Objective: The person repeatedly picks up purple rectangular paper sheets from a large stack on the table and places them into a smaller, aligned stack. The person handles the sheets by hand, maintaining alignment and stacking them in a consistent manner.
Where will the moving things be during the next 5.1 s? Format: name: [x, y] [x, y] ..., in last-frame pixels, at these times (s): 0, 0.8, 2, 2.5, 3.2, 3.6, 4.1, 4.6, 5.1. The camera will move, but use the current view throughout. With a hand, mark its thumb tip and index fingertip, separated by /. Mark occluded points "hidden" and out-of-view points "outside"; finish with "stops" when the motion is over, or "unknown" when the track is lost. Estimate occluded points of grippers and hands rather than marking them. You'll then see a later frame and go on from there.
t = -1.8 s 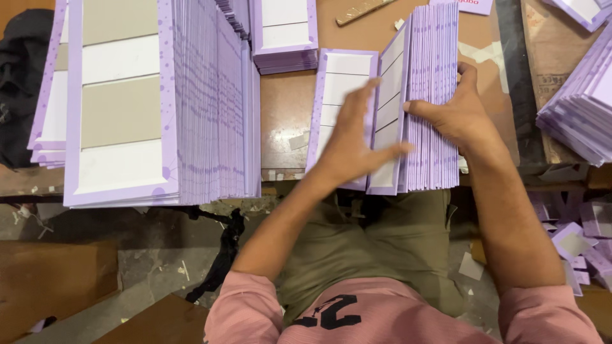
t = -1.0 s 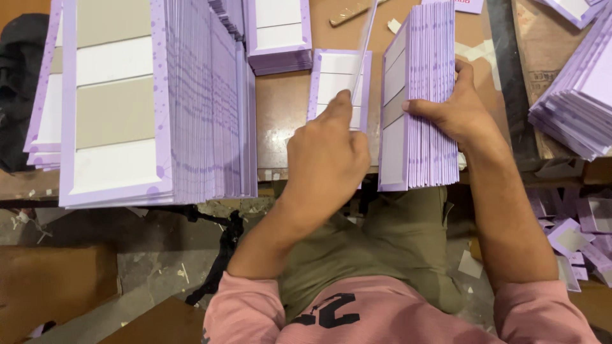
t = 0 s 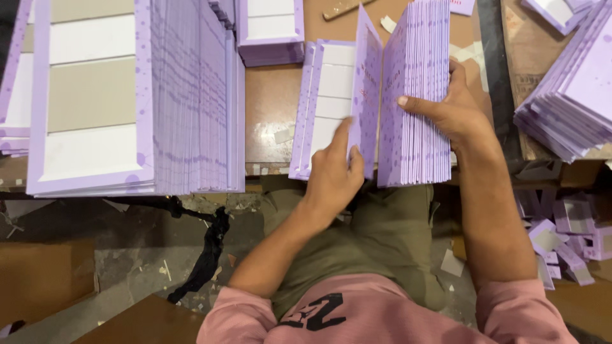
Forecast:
upright bundle of purple sheets: [421, 94] [423, 96] [425, 106] [424, 109] [422, 116] stops
purple sheet with narrow grey band: [366, 97] [332, 102] [332, 102] [332, 102] [332, 102] [332, 102] [332, 102] [332, 102] hidden
purple sheet with white panels: [390, 103] [392, 104] [393, 105] [391, 109] [392, 112] [372, 107] [349, 111] [348, 111] hidden
purple sheet with grey and white panels: hidden hidden hidden hidden hidden [390, 113] [392, 118] [392, 112] [344, 106]
left hand: [354, 151]/[345, 115] [364, 173]/[374, 152] [395, 191]/[401, 169] [387, 188]/[399, 169] [394, 193]/[400, 179] [390, 195]/[379, 181] [328, 157]/[320, 136] [408, 191]/[393, 146] [364, 144]/[361, 117]

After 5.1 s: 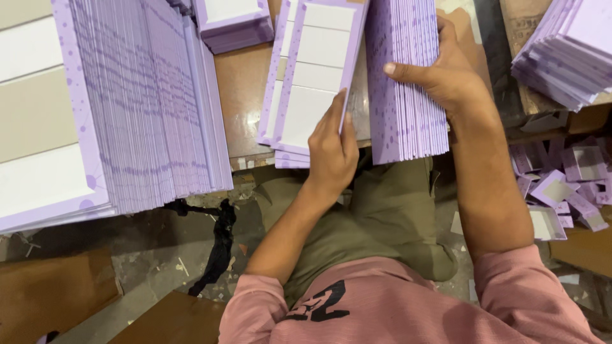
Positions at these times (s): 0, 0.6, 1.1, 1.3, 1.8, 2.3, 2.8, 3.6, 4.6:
upright bundle of purple sheets: [411, 72] [412, 68] [411, 65] [413, 68] [415, 60] [416, 58] [416, 59] [415, 65] [419, 66]
purple sheet with grey and white panels: [320, 76] [301, 63] [301, 63] [301, 63] [301, 63] [301, 63] [301, 63] hidden hidden
purple sheet with white panels: [381, 78] [383, 74] [381, 70] [382, 73] [335, 73] [319, 80] [319, 80] hidden hidden
purple sheet with grey and white panels: hidden hidden hidden hidden [382, 71] [383, 66] [356, 52] [314, 59] [314, 59]
purple sheet with grey and white panels: hidden hidden hidden hidden hidden hidden [386, 72] [386, 72] [364, 69]
left hand: [350, 116]/[344, 86] [359, 168]/[347, 118] [395, 165]/[396, 138] [393, 163]/[394, 137] [324, 135]/[322, 116] [402, 167]/[403, 137] [358, 115]/[350, 86] [355, 156]/[343, 112] [373, 145]/[370, 126]

